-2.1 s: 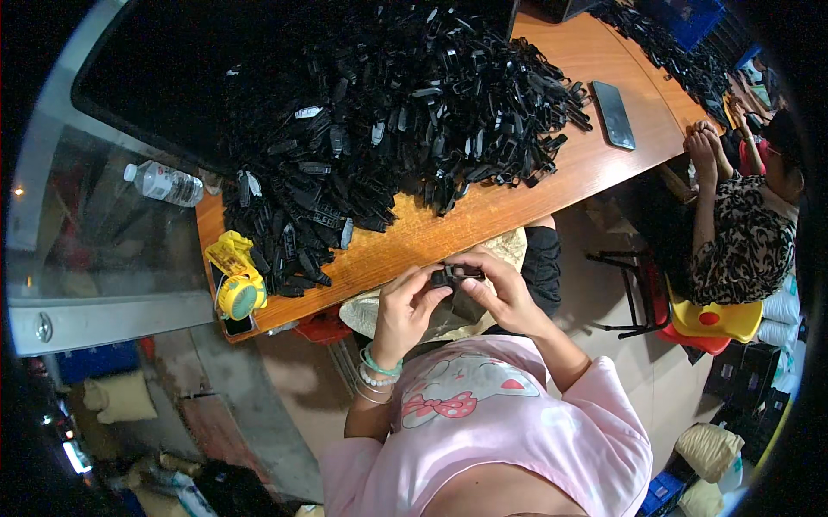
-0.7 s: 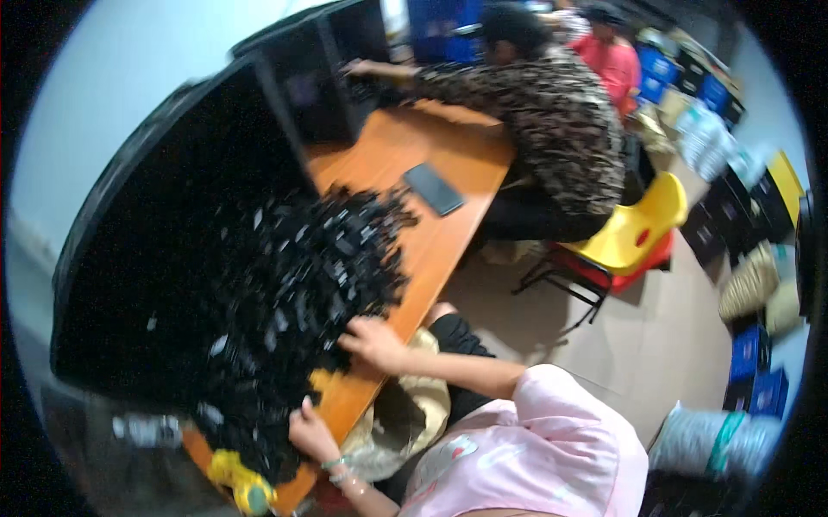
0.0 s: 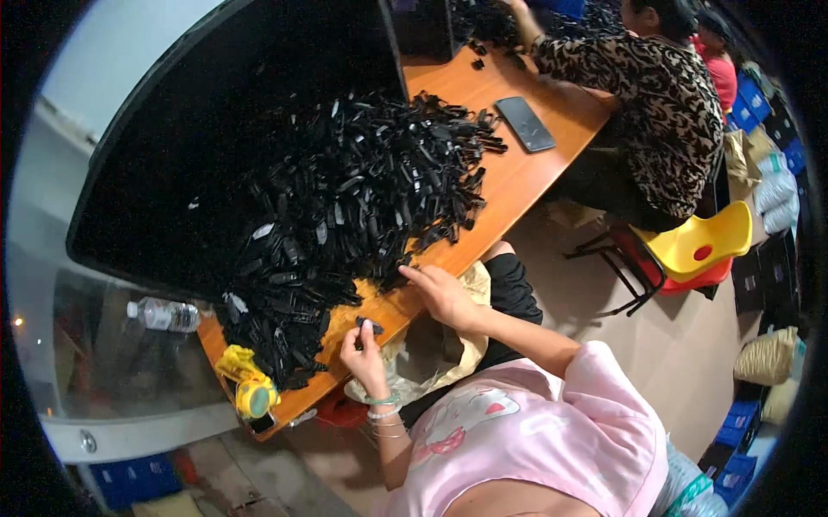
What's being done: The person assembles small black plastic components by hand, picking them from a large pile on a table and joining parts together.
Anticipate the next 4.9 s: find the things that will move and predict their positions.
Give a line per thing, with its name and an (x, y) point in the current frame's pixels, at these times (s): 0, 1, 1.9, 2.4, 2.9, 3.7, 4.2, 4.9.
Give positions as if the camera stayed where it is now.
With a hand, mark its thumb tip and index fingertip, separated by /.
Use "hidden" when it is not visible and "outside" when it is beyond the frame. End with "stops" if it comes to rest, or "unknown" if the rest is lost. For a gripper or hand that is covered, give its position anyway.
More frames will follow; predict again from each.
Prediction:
black plastic clip cover: (369, 326) (416, 308) (409, 340) (405, 334) (386, 339) hidden hidden hidden
black plastic clip frame: hidden (416, 277) (422, 332) (414, 334) (395, 340) hidden hidden hidden
black plastic clip frame: hidden (396, 293) (396, 293) (396, 293) (396, 293) (411, 294) (406, 327) (415, 334)
black plastic clip cover: hidden hidden hidden hidden hidden (358, 328) (398, 333) (406, 338)
left hand: (363, 319)/(369, 329) (417, 314)/(413, 302) (412, 344)/(400, 331) (414, 334)/(406, 321) (368, 337)/(379, 331) (358, 320)/(353, 322) (405, 337)/(397, 326) (408, 341)/(401, 335)
right hand: (421, 290)/(405, 264) (417, 289)/(426, 275) (434, 339)/(414, 320) (422, 342)/(405, 316) (407, 343)/(398, 325) (419, 297)/(419, 285) (416, 325)/(396, 310) (429, 338)/(407, 319)

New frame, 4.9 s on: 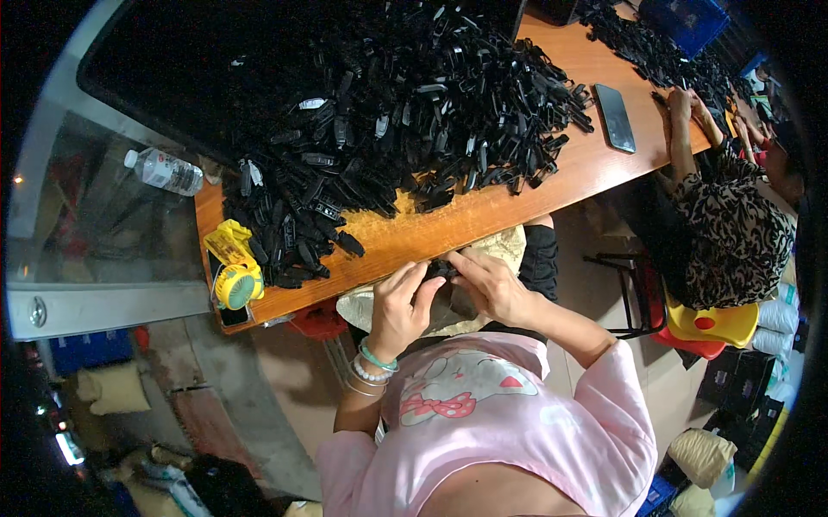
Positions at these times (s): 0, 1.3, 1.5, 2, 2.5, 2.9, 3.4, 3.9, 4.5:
black plastic clip cover: (349, 243) (361, 236) (396, 239) (428, 256) (424, 266) (427, 268) (434, 272) (442, 265) (440, 254)
black plastic clip frame: hidden (442, 214) (449, 207) (438, 242) (445, 262) (442, 265) (445, 273) (449, 270) (447, 257)
left hand: (437, 273)/(429, 264) (367, 239)/(359, 247) (400, 246)/(391, 249) (431, 262)/(426, 236) (427, 275)/(422, 254) (429, 276)/(421, 258) (436, 277)/(427, 261) (429, 267)/(427, 251) (418, 254)/(426, 241)
right hand: (455, 279)/(444, 250) (450, 212)/(457, 201) (453, 215)/(460, 205) (449, 255)/(448, 242) (445, 266)/(440, 238) (446, 273)/(434, 250) (455, 283)/(444, 255) (436, 285)/(440, 248) (437, 263)/(441, 242)

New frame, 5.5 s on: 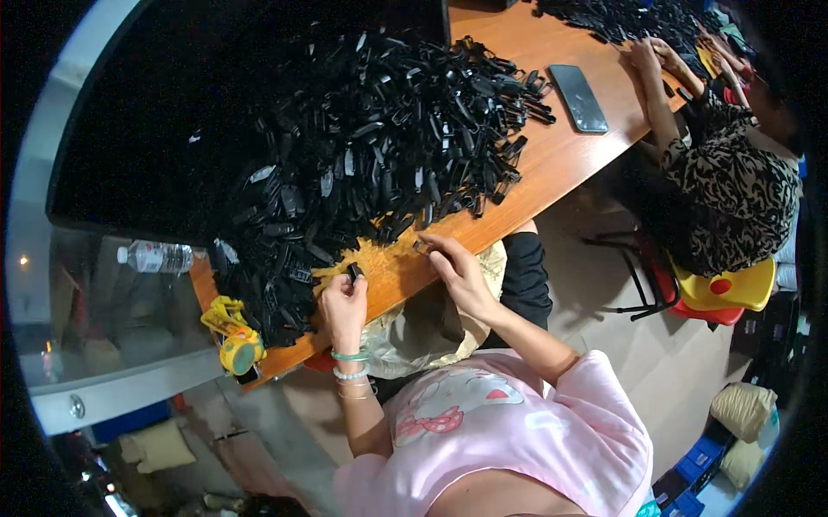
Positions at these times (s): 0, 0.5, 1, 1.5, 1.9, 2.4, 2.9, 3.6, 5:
black plastic clip frame: (422, 246) (404, 293) (399, 301) (404, 298) (403, 304) hidden hidden hidden hidden
black plastic clip cover: (354, 273) (392, 297) (389, 303) (392, 301) (394, 303) hidden hidden hidden hidden
black plastic clip cover: hidden hidden hidden hidden hidden hidden (326, 269) (394, 295) (389, 292)
black plastic clip frame: hidden hidden hidden hidden hidden hidden (389, 229) (419, 262) (407, 289)
left hand: (356, 270)/(351, 278) (391, 309)/(382, 290) (392, 308)/(380, 296) (395, 300)/(382, 284) (373, 306)/(379, 288) (314, 269)/(330, 284) (328, 248)/(323, 256) (395, 298)/(392, 284) (392, 293)/(398, 283)
right hand: (430, 254)/(421, 233) (412, 299)/(395, 277) (417, 309)/(397, 287) (410, 301)/(393, 270) (405, 310)/(395, 283) (380, 274)/(373, 263) (417, 247)/(393, 232) (420, 257)/(419, 242) (407, 293)/(397, 276)

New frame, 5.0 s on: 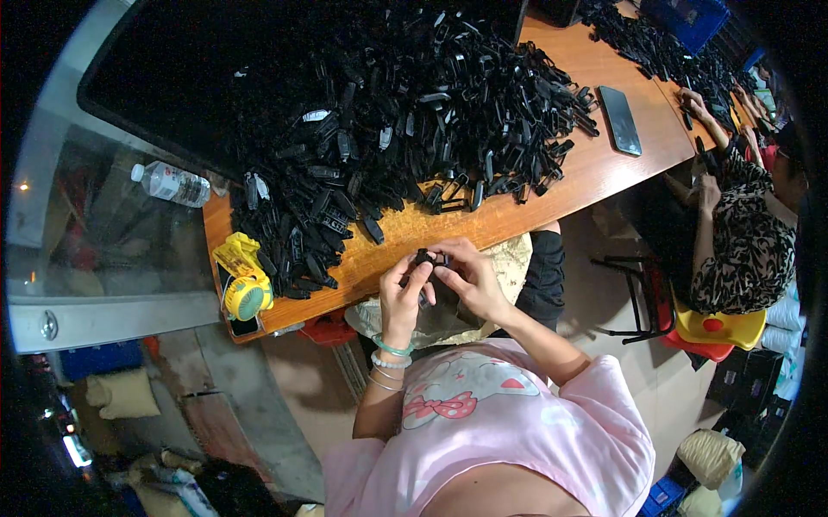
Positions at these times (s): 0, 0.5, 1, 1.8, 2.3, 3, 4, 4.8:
black plastic clip cover: (423, 258) (430, 274) (435, 280) (441, 278) hidden hidden hidden hidden
black plastic clip frame: (440, 260) (445, 270) (448, 279) (453, 278) hidden hidden hidden hidden
black plastic clip cover: (373, 230) (373, 230) (373, 230) (373, 230) (372, 230) (401, 247) (436, 271) (432, 272)
black plastic clip frame: (452, 206) (452, 206) (452, 206) (452, 206) (452, 206) (456, 238) (456, 267) (442, 275)
left hand: (427, 260)/(432, 252) (437, 278)/(430, 261) (439, 283)/(431, 269) (446, 283)/(444, 269) (381, 222)/(367, 226) (398, 237)/(389, 242) (437, 275)/(427, 253) (444, 272)/(441, 257)
right hand: (440, 263)/(432, 245) (453, 276)/(444, 256) (456, 290)/(449, 264) (458, 274)/(461, 257) (456, 214)/(456, 206) (459, 235)/(458, 211) (457, 275)/(444, 250) (453, 281)/(443, 255)

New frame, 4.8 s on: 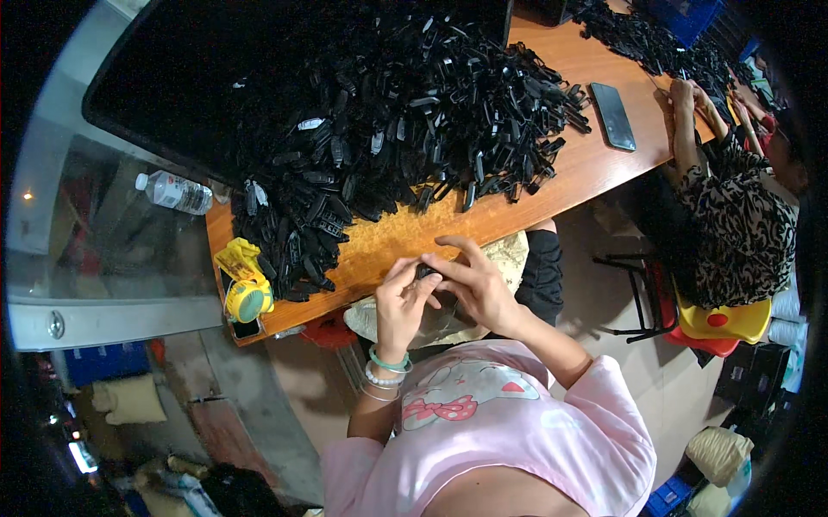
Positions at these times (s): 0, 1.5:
left hand: (437, 271)/(434, 257) (420, 227)/(410, 226)
right hand: (446, 280)/(436, 255) (442, 212)/(427, 184)

